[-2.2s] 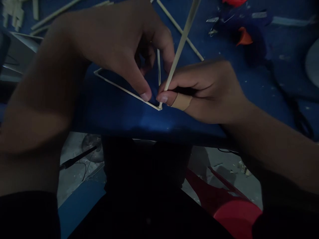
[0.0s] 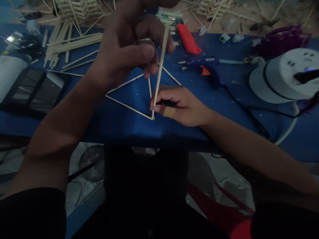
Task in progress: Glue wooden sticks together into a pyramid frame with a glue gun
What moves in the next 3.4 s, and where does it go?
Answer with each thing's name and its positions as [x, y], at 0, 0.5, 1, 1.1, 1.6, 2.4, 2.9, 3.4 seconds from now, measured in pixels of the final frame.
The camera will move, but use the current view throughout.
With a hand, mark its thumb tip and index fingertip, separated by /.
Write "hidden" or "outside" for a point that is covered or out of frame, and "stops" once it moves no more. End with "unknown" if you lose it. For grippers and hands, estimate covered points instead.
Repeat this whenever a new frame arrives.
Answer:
left hand: [146, 61]/[182, 13] [144, 112]/[159, 93] [141, 115]/[151, 107] [141, 114]/[150, 107] [141, 115]/[151, 107] [143, 113]/[152, 108] [147, 115]/[156, 100] [148, 46]/[162, 13]

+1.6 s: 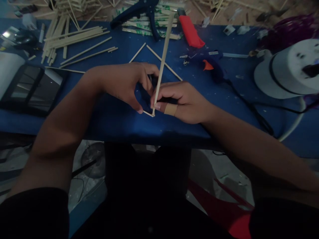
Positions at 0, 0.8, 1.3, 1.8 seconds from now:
left hand: [141, 112]/[151, 104] [143, 110]/[152, 105] [147, 112]/[156, 97] [147, 36]/outside
right hand: [149, 112]/[153, 112] [148, 111]/[152, 110] [149, 111]/[153, 109] [151, 105]/[155, 109]

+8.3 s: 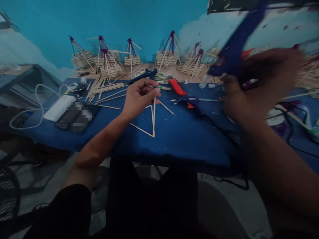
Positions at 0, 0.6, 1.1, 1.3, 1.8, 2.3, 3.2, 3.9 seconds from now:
blue glue gun with orange trigger: [234, 56] [179, 70] [169, 74] [166, 82] [172, 79] stops
left hand: [161, 89]/[157, 87] [168, 87]/[159, 90] [170, 85]/[161, 99] [171, 91]/[162, 103] stops
right hand: [218, 79]/[248, 62] [178, 85]/[186, 80] [171, 89]/[179, 83] [169, 90]/[172, 88] [168, 95]/[176, 89] [168, 92]/[176, 87] [168, 92]/[178, 84] [167, 94]/[176, 87]

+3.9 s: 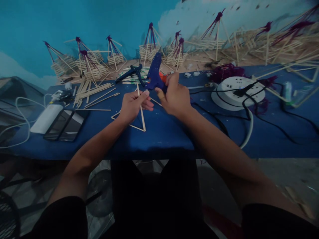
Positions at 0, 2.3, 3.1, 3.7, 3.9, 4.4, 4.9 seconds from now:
left hand: [153, 85]/[149, 99] [138, 81]/[151, 104] [124, 97]/[134, 105] [134, 131]/[131, 123] [137, 134]/[135, 123] [137, 139]/[139, 123] [136, 137]/[135, 121]

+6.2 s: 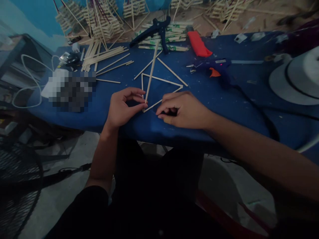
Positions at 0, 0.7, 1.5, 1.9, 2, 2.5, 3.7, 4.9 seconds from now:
left hand: [149, 106]/[144, 95] [151, 106]/[146, 96] [149, 106]/[146, 97] [148, 106]/[146, 99] [148, 106]/[146, 98] [147, 106]/[144, 94] [140, 120]/[142, 111] [141, 111]/[140, 106]

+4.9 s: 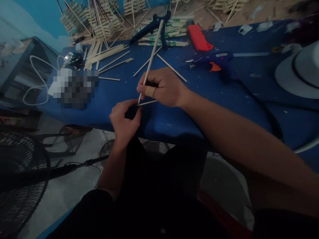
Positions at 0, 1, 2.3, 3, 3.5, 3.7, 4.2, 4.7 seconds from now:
wooden stick triangle frame with upright stick: [145, 84] [165, 77] [161, 82] [162, 96] [154, 108] [154, 110] [159, 94] [157, 97]
left hand: [140, 107]/[138, 102] [150, 73]/[146, 57] [137, 77]/[140, 62] [139, 86]/[138, 76] [140, 92]/[140, 84] [141, 94]/[140, 85] [137, 90]/[138, 83] [147, 130]/[145, 111]
right hand: [131, 89]/[139, 92] [161, 22]/[157, 50] [165, 3]/[159, 46] [153, 27]/[154, 58] [140, 61]/[146, 79] [139, 65]/[148, 81] [140, 74]/[151, 85] [153, 93]/[151, 88]

